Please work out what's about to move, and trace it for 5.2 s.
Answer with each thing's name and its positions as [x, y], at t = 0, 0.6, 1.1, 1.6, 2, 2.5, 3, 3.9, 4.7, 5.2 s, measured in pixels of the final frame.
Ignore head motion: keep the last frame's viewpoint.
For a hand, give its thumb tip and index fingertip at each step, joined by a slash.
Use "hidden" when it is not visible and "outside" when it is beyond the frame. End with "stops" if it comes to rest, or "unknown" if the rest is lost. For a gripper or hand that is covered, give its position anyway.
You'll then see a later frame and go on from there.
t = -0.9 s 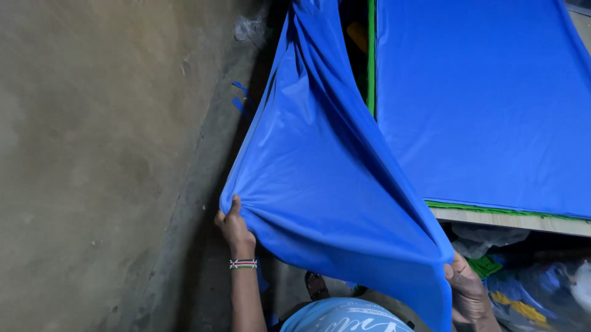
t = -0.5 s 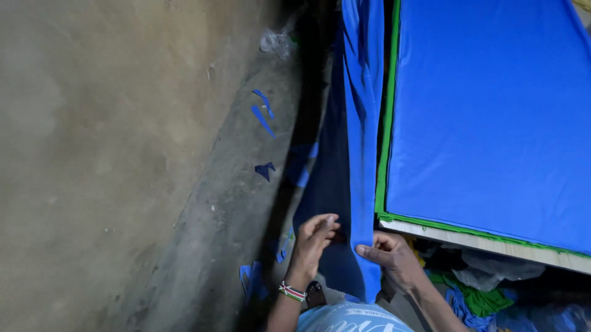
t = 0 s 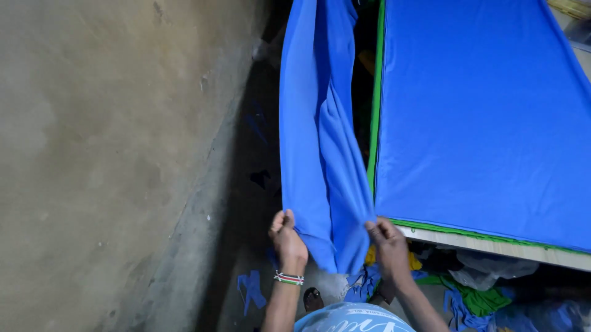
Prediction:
blue fabric sheet: [323, 138] [334, 147] [344, 139] [346, 126] [343, 133] [341, 117] [328, 123] [320, 141] [329, 159] [232, 129]
left hand: [290, 211]/[290, 212] [277, 196]/[276, 198] [252, 210]/[254, 214] [342, 223]/[338, 235] [334, 227]/[337, 228] [342, 239]/[338, 252] [334, 242]/[340, 244] [327, 245]/[334, 250] [319, 227]/[320, 231] [72, 171]/[73, 183]
right hand: [368, 224]/[365, 227] [421, 234]/[420, 239] [468, 236]/[470, 237] [342, 256]/[345, 260] [346, 251]/[349, 256] [350, 247]/[347, 239] [344, 249]/[343, 244] [332, 259]/[336, 263] [339, 241]/[330, 238] [311, 244]/[301, 231]

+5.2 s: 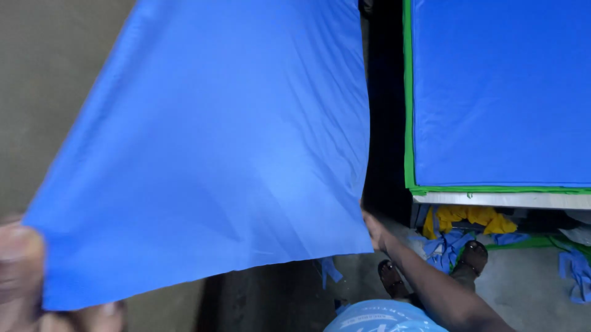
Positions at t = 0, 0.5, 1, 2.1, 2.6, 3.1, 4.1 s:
blue fabric sheet: [235, 138] [245, 107] [403, 74] outside outside outside outside
right hand: [355, 224]/[344, 212] [384, 228]/[377, 231] outside outside outside outside outside

